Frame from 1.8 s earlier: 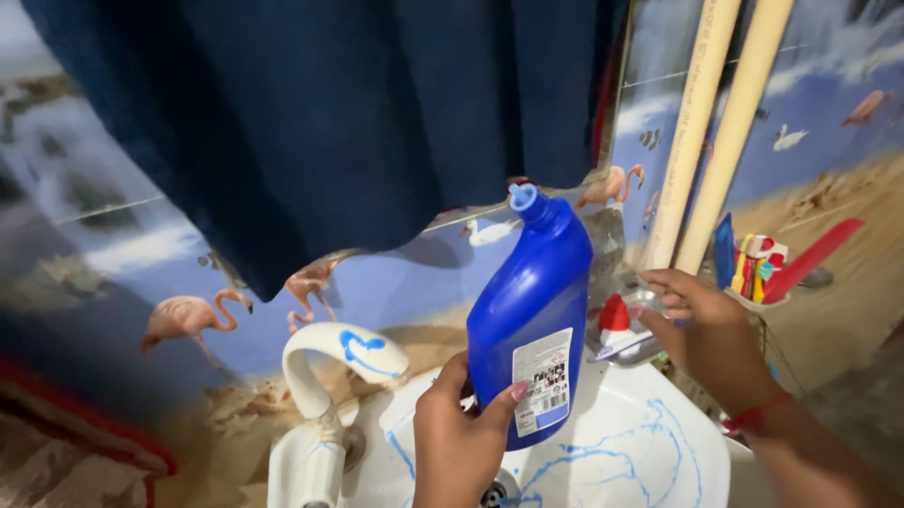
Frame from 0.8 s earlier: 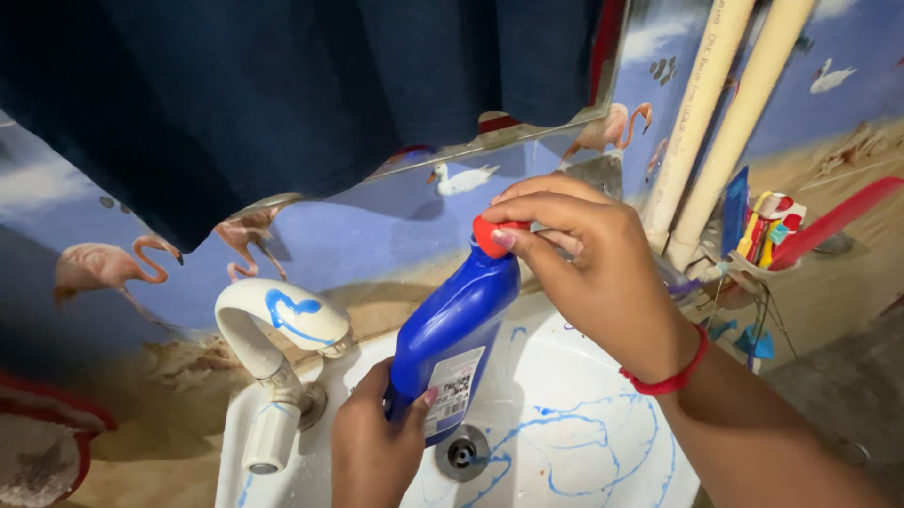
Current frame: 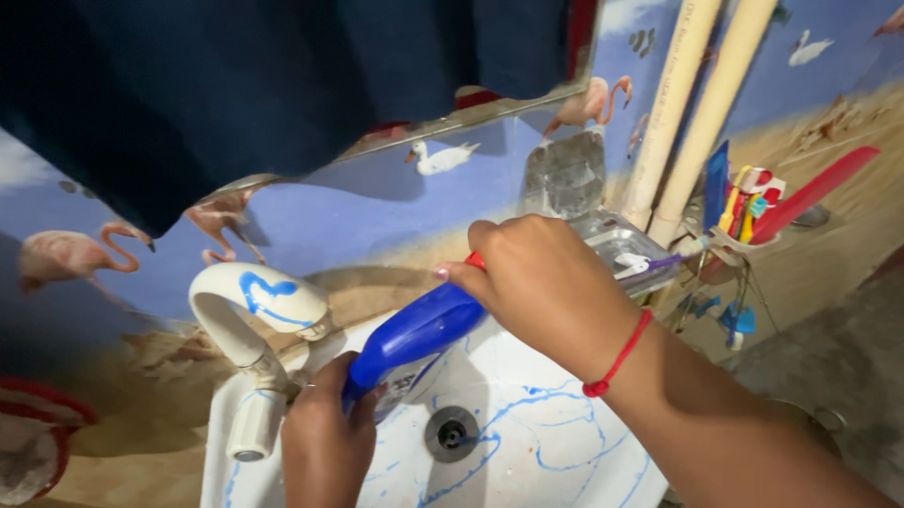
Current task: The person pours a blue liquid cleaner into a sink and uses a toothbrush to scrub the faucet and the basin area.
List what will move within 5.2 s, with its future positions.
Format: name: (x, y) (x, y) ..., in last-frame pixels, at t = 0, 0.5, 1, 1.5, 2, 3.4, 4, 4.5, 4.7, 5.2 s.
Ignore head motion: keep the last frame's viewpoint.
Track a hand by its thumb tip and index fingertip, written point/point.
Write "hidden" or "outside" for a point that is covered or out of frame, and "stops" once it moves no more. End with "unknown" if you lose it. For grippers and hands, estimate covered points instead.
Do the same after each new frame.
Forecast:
blue cleaner bottle: (417, 334) (406, 332) (412, 330) (412, 329) (411, 327) (470, 240) (613, 171) (633, 196) (633, 204) (632, 192)
red bottle cap: (476, 262) (483, 261) (495, 264) (501, 271) (496, 271) (542, 128) (693, 44) (712, 99) (702, 130) (680, 93)
purple and white toothbrush: (650, 265) (650, 265) (650, 265) (650, 265) (650, 265) (638, 298) (712, 312) (736, 348) (733, 352) (706, 375)
left hand: (379, 386)/(357, 355) (378, 379)/(348, 351) (381, 380)/(350, 350) (378, 383)/(350, 351) (372, 380)/(343, 352) (446, 305)/(399, 277) (587, 224)/(561, 190) (616, 235)/(579, 196) (619, 237)/(573, 183) (614, 215)/(581, 194)
right hand: (445, 278)/(488, 267) (443, 292)/(489, 242) (482, 274)/(489, 248) (483, 307)/(508, 255) (484, 294)/(515, 267) (538, 377)/(532, 358) (555, 401)/(582, 401) (576, 439)/(579, 422) (580, 459)/(570, 429) (558, 465)/(582, 454)

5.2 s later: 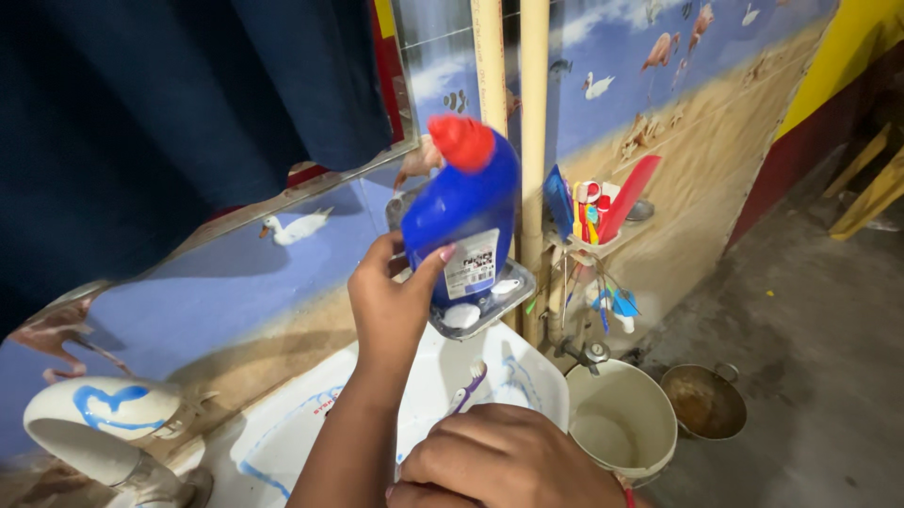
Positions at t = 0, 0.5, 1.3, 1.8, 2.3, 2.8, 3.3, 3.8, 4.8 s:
red bottle cap: (462, 143) (436, 96) (459, 102) stops
purple and white toothbrush: (466, 394) (470, 396) (311, 504) outside outside (255, 473) (253, 470) (296, 440) (200, 507)
left hand: (449, 250)/(422, 236) (456, 257)/(404, 233) (336, 495)/(351, 507) outside/(336, 507) outside outside outside outside outside
right hand: (407, 506)/(429, 487) outside/(414, 496) outside outside/(323, 494) outside/(281, 487) (328, 493)/(282, 456) (329, 468)/(306, 454) (368, 446)/(318, 426) (297, 494)/(244, 477)

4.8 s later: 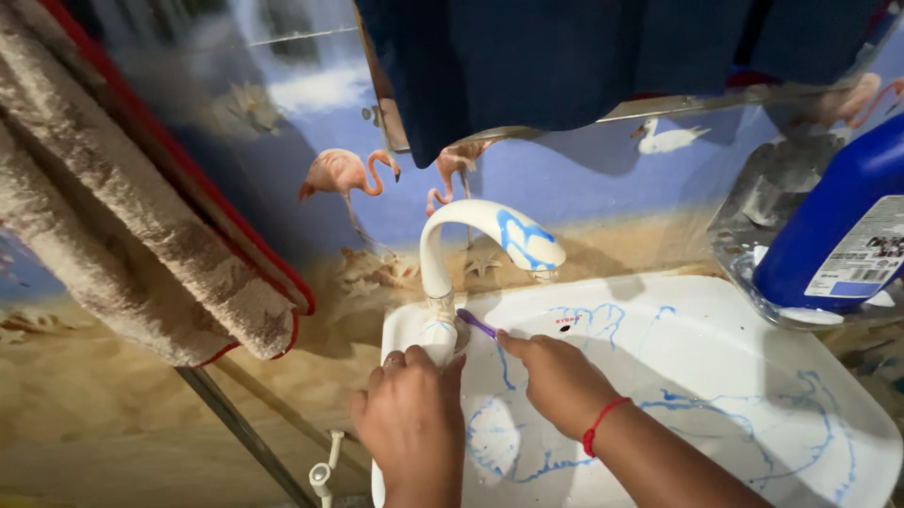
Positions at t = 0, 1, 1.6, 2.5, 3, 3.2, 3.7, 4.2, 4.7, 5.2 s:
purple and white toothbrush: (490, 332) (559, 322) (567, 324) (610, 310) (569, 312) (523, 337) (587, 316) (643, 302) (637, 313) (680, 326)
left hand: (459, 362)/(423, 369) (439, 359)/(427, 344) (487, 341)/(461, 307) (470, 351)/(458, 329) (455, 354)/(456, 322) (454, 358)/(457, 324) (456, 359)/(458, 325) (463, 350)/(461, 327) (522, 341)/(516, 322) (561, 342)/(556, 312)
right hand: (543, 367)/(502, 329) (596, 364)/(565, 327) (609, 367)/(575, 331) (641, 366)/(616, 325) (603, 365)/(571, 323) (581, 382)/(543, 342) (626, 351)/(599, 322) (671, 340)/(653, 316) (672, 352)/(650, 324) (725, 379)/(696, 335)

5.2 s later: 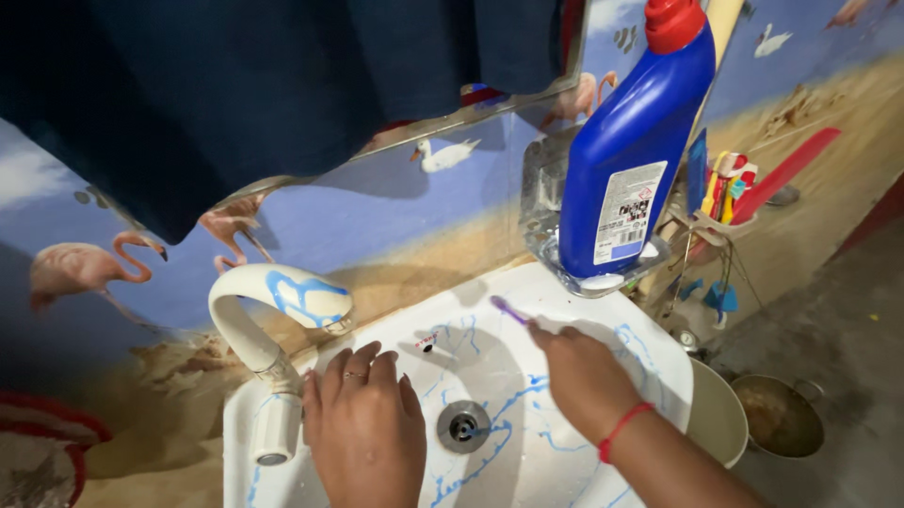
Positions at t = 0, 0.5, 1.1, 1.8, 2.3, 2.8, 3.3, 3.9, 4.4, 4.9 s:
purple and white toothbrush: (521, 319) (578, 304) (529, 291) (550, 301) (553, 289) (504, 301) (410, 358) (370, 392) (444, 422) (519, 489)
left hand: (400, 383)/(389, 353) (441, 367)/(432, 335) (454, 368)/(446, 339) (436, 369)/(416, 332) (420, 384)/(393, 340) (386, 397)/(363, 362) (346, 425)/(331, 395) (320, 447)/(306, 409) (301, 441)/(296, 420) (312, 432)/(303, 419)
right hand: (567, 356)/(537, 322) (607, 346)/(585, 317) (556, 325)/(539, 300) (587, 344)/(564, 313) (583, 330)/(558, 296) (546, 343)/(514, 306) (468, 388)/(423, 360) (439, 406)/(391, 387) (505, 417)/(466, 415) (520, 506)/(509, 505)

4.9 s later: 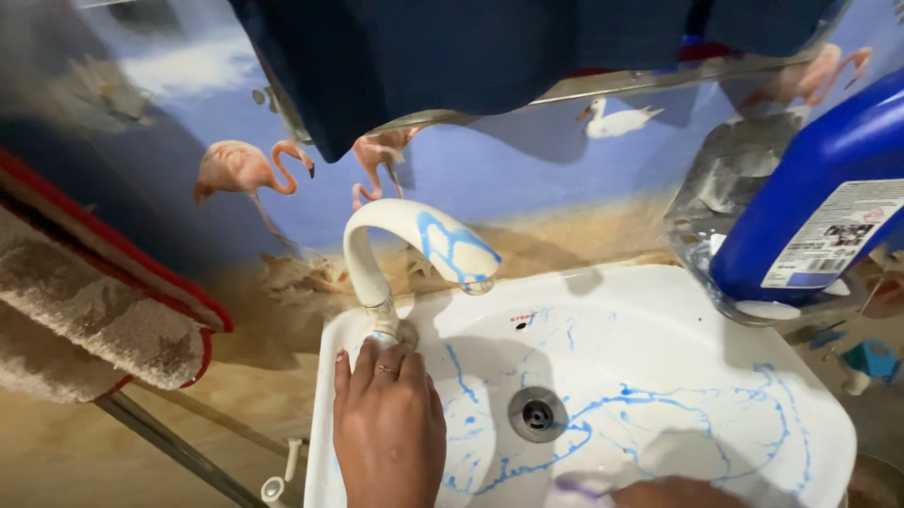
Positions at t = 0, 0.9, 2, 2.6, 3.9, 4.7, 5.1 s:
purple and white toothbrush: (593, 492) (509, 395) (533, 338) (477, 340) (455, 375) (530, 331) (578, 334)
left hand: (418, 373)/(411, 357) (415, 375)/(414, 362) (416, 377)/(416, 361) (425, 379)/(422, 374) (420, 380)/(423, 375) (436, 378)/(432, 375) (434, 379)/(431, 373)
right hand: outside/(576, 503) (579, 407)/(529, 394) (559, 304)/(556, 307) (504, 320)/(508, 320) (471, 362)/(465, 363) (558, 313)/(561, 313) (614, 308)/(609, 312)

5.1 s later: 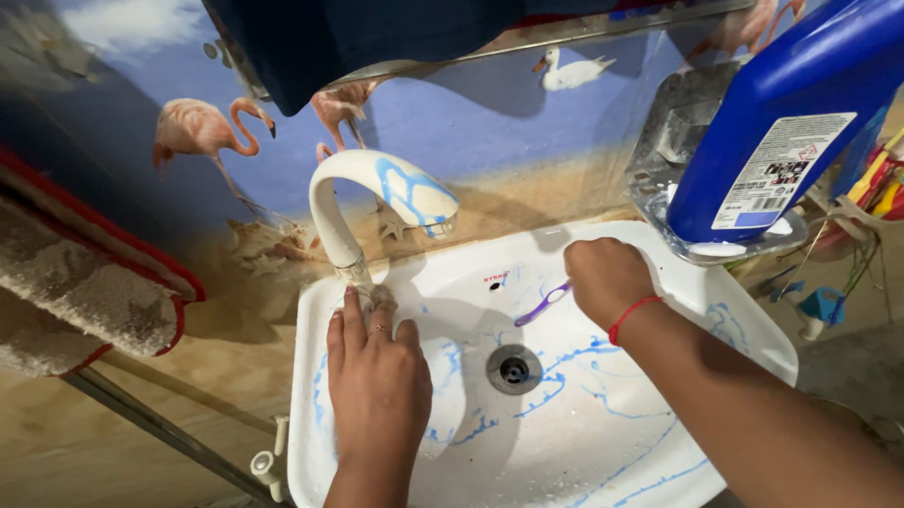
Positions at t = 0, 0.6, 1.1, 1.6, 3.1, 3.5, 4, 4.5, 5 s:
purple and white toothbrush: (548, 301) (498, 289) (467, 250) (437, 294) (362, 343) (407, 312) (415, 313) (431, 328) (400, 331)
left hand: (404, 345)/(402, 340) (356, 328)/(339, 312) (356, 329)/(340, 311) (375, 351)/(329, 299) (337, 397)/(300, 349) (336, 400)/(298, 357) (348, 382)/(313, 337) (330, 385)/(316, 340) (331, 380)/(312, 331)
right hand: (580, 273)/(576, 278) (536, 265)/(535, 264) (507, 248)/(509, 242) (473, 295)/(473, 296) (422, 347)/(407, 338) (455, 324)/(441, 317) (471, 338)/(456, 326) (482, 346)/(465, 334) (454, 359)/(432, 341)

